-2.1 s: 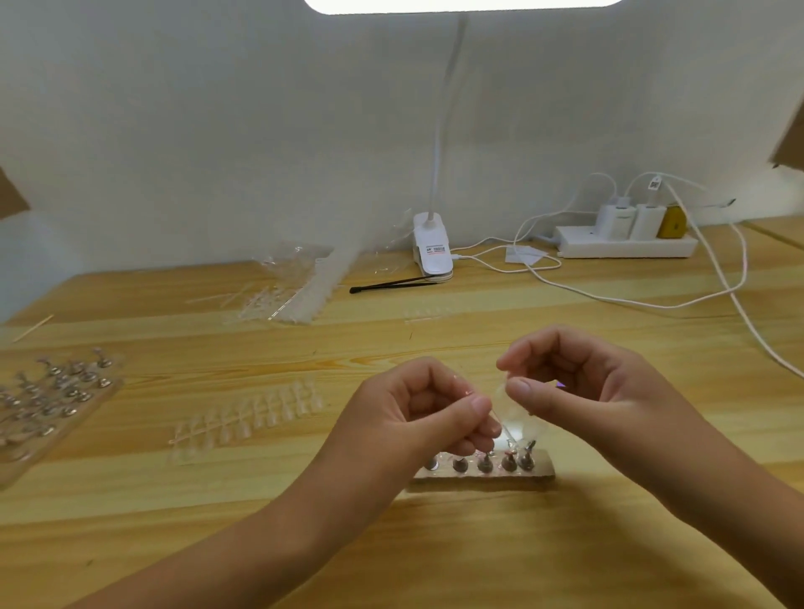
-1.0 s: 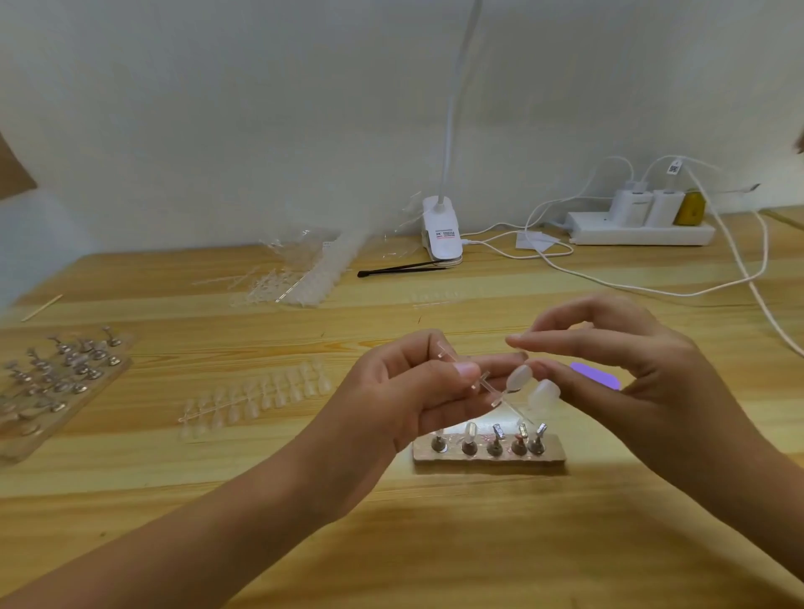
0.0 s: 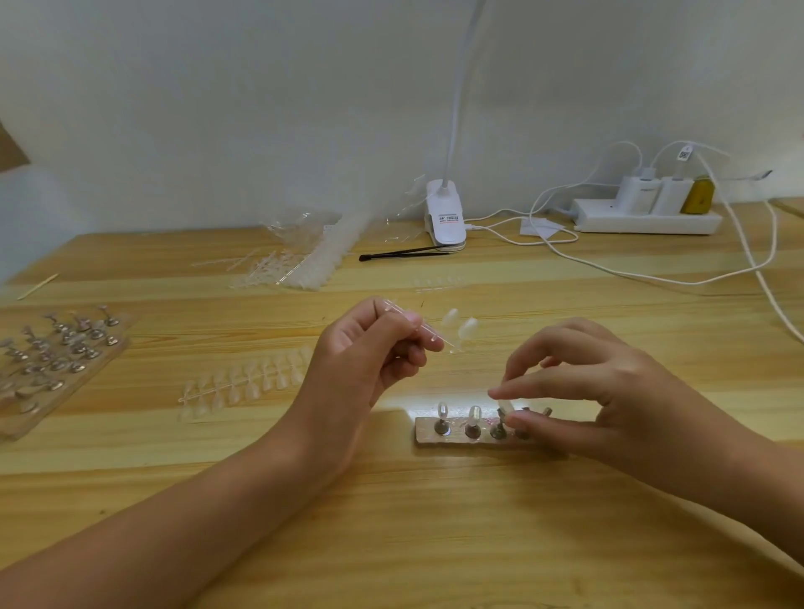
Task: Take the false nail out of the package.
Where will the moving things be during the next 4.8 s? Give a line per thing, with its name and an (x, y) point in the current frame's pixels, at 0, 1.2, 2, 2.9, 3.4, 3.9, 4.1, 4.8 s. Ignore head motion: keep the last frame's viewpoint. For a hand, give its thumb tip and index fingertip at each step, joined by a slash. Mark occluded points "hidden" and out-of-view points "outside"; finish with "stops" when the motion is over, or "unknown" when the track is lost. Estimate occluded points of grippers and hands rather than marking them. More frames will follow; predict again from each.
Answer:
clear plastic false nail strip: (427, 330) (494, 388) (474, 380) (495, 424) (433, 368) (445, 383) (451, 381) (476, 385)
clear false nail: (450, 316) hidden hidden (530, 362) (537, 385) (524, 414) stops
clear false nail: (467, 329) hidden (513, 393) (538, 454) (471, 398) (484, 417) (494, 410) (504, 415)
left hand: (422, 320)/(420, 338) (478, 365)/(495, 399) (465, 352)/(451, 399) (491, 380)/(487, 426) (429, 350)/(424, 390) (441, 365)/(439, 402) (452, 362)/(452, 404) (463, 353)/(485, 395)
right hand: (509, 417)/(491, 402) (513, 375)/(516, 361) (523, 394)/(523, 397) (532, 368)/(514, 359) (537, 404)/(529, 382) (527, 430)/(520, 415) (531, 431)/(515, 406) (505, 402)/(532, 416)

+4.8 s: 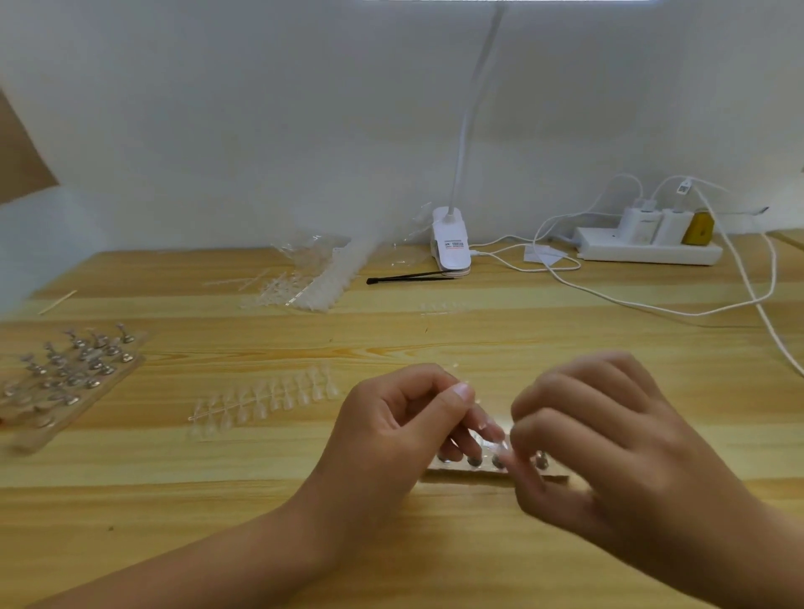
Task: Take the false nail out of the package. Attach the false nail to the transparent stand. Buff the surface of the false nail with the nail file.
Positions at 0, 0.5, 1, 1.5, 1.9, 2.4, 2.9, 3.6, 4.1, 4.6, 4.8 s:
clear plastic false nail strip: (477, 414) (356, 330) (288, 284) (257, 275) stops
cardboard base for nail stands: (486, 467) (486, 467) (486, 467) (486, 467) (486, 467) (497, 464) (497, 464) (531, 535) stops
pink and purple nail buffer: (600, 399) (600, 399) (600, 399) (600, 399) (600, 399) hidden hidden (588, 390) (569, 354) (563, 349) (548, 370)
small metal nail stand: (541, 461) (541, 461) (541, 461) (541, 461) (541, 461) (541, 461) (541, 461) (541, 461) (539, 457) (491, 376) (494, 374)
clear false nail: (505, 445) (579, 361) (549, 351) (531, 375) (533, 402) (547, 444) (546, 445) (540, 444) (542, 447) (495, 366) (497, 364)
left hand: (466, 382)/(486, 425) (457, 345)/(476, 373) (282, 271)/(290, 282) (533, 382)/(541, 398) (515, 397)/(516, 404) (504, 476)/(525, 397) (502, 478)/(523, 403) (490, 440)/(517, 387) (541, 463)/(550, 458) (497, 382)/(496, 378) (505, 386)/(498, 373)
right hand: (506, 432)/(532, 447) (560, 347)/(497, 339) (568, 386)/(553, 366) (553, 408)/(529, 385) (518, 432)/(538, 398) (539, 466)/(545, 434) (535, 471)/(539, 439) (581, 399)/(555, 380) (581, 352)/(533, 332) (582, 357)/(539, 330) (554, 379)/(528, 351)

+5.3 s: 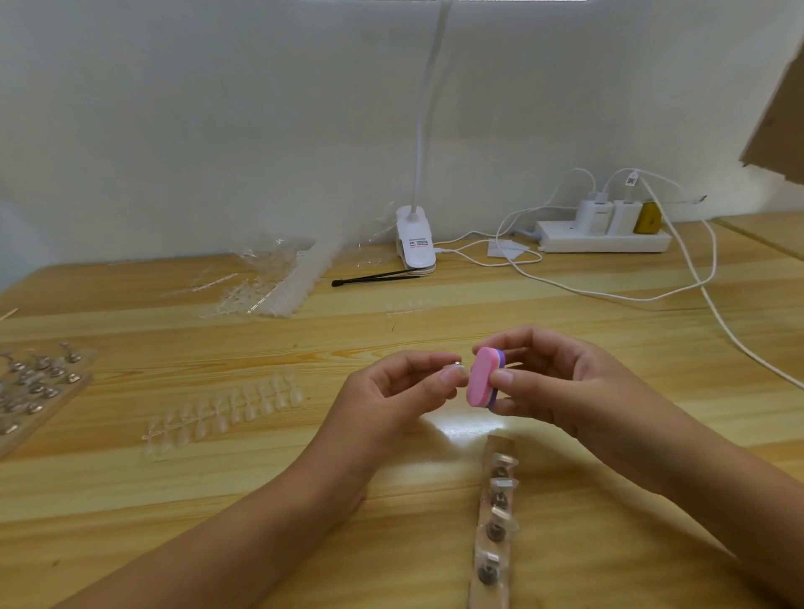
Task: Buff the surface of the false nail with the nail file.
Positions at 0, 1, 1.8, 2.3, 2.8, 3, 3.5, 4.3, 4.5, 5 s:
pink and purple nail buffer: (485, 377) (479, 363) (466, 388) (472, 395) (479, 387) (476, 404) (469, 405) (474, 370) stops
right hand: (494, 384)/(475, 358) (489, 379)/(475, 349) (477, 391)/(460, 365) (481, 391)/(453, 359) (493, 389)/(477, 361) (488, 402)/(474, 374) (484, 406)/(472, 383) (486, 380)/(482, 358) stops

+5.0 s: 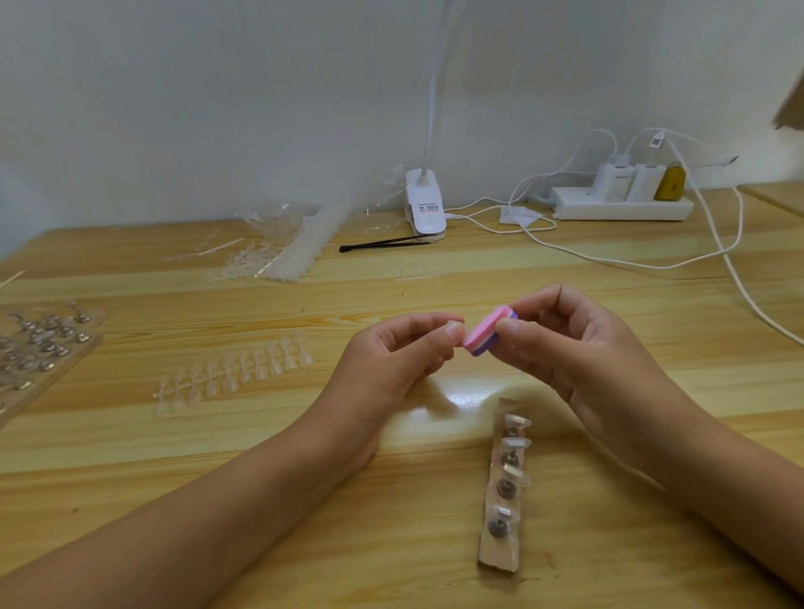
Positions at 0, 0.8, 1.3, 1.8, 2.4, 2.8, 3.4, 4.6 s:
pink and purple nail buffer: (489, 329) (491, 352) (484, 370) (492, 347) (546, 278) (526, 298) (535, 289) (502, 346)
small metal nail stand: (460, 334) (469, 339) (467, 336) (467, 331) (492, 359) (520, 396) (516, 387) (516, 387)
small metal nail stand: (513, 429) (513, 429) (513, 429) (513, 429) (513, 429) (513, 429) (513, 429) (478, 350)
clear false nail: (518, 421) (518, 421) (518, 421) (518, 421) (518, 421) (518, 421) (518, 421) (483, 341)
clear false nail: hidden (470, 335) (470, 332) (470, 327) (494, 353) (522, 384) (506, 373) (506, 373)
left hand: (461, 332)/(467, 322) (470, 344)/(486, 332) (466, 344)/(481, 335) (474, 339)/(476, 325) (484, 348)/(489, 347) (529, 381)/(528, 384) (501, 411)/(513, 399) (471, 339)/(493, 344)
right hand: (508, 335)/(500, 317) (506, 349)/(484, 331) (497, 356)/(480, 338) (514, 343)/(501, 324) (577, 273)/(570, 259) (552, 288)/(535, 276) (562, 281)/(542, 269) (512, 338)/(487, 322)

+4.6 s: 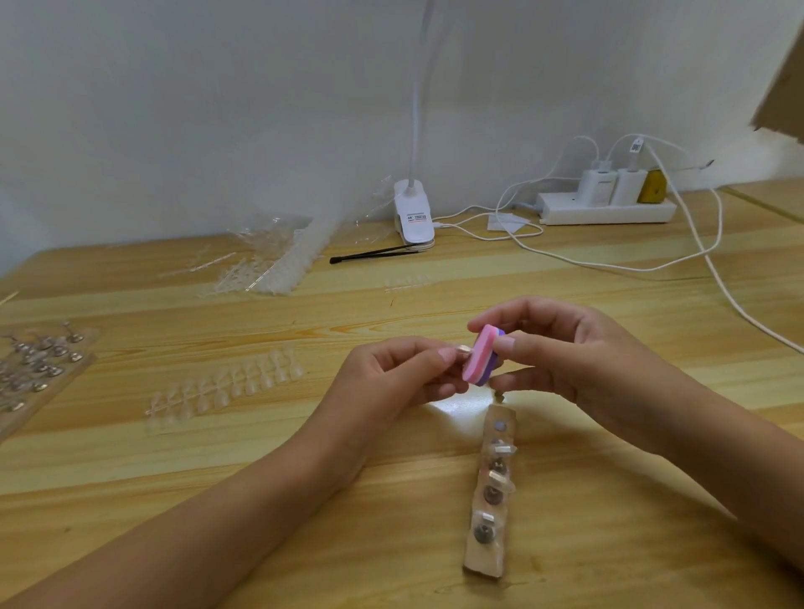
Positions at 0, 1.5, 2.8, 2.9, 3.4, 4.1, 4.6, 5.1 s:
pink and purple nail buffer: (484, 354) (478, 347) (470, 358) (468, 397) (461, 368) (483, 343) stops
small metal nail stand: (461, 358) (458, 358) (454, 355) (459, 354) (450, 351) (447, 347) (452, 351) (458, 357)
clear false nail: (465, 349) hidden hidden hidden hidden (447, 336) (453, 337) hidden
left hand: (454, 348)/(476, 352) (461, 354)/(458, 350) (459, 352)/(458, 349) (465, 354)/(461, 349) (457, 348)/(455, 345) (440, 336)/(439, 335) (451, 345)/(448, 340) (455, 346)/(459, 344)
right hand: (493, 345)/(469, 330) (493, 343)/(473, 327) (484, 352)/(475, 342) (469, 377)/(465, 365) (480, 363)/(460, 335) (492, 349)/(491, 333) (498, 341)/(481, 314) (507, 338)/(487, 316)

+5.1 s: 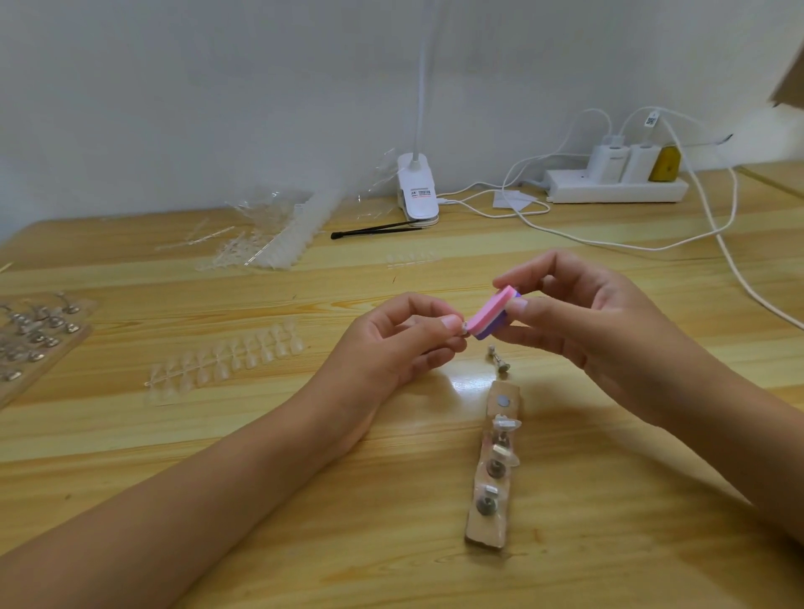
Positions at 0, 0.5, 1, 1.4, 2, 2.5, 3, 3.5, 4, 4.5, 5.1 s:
pink and purple nail buffer: (492, 313) (470, 348) (486, 349) (493, 315) (523, 282) (519, 286) (525, 281) (520, 286) (497, 326) (485, 341) (487, 332)
small metal nail stand: (464, 330) (459, 326) (464, 331) (467, 336) (500, 389) (506, 392) stops
small metal nail stand: (501, 439) (501, 439) (501, 439) (501, 439) (501, 439) (501, 439) (503, 436) (475, 351) (468, 335) stops
clear false nail: (507, 423) (507, 423) (507, 423) (507, 423) (507, 423) (507, 423) (508, 423) (469, 331) (466, 319) (468, 328) (472, 327)
left hand: (461, 319)/(465, 317) (464, 318)/(458, 319) (468, 320)/(464, 320) (468, 324)/(472, 321) (501, 362)/(501, 371) (500, 353)/(503, 357) (496, 440)/(515, 432) (476, 348)/(481, 354) (456, 320)/(477, 318) (467, 333)/(470, 332) (472, 332)/(467, 330)
right hand: (515, 310)/(494, 290) (489, 334)/(469, 319) (494, 334)/(480, 321) (510, 309)/(490, 294) (543, 274)/(522, 262) (538, 278)/(516, 265) (545, 271)/(522, 259) (541, 279)/(515, 266) (515, 311)/(486, 297) (500, 331)/(478, 314) (498, 320)/(480, 305)

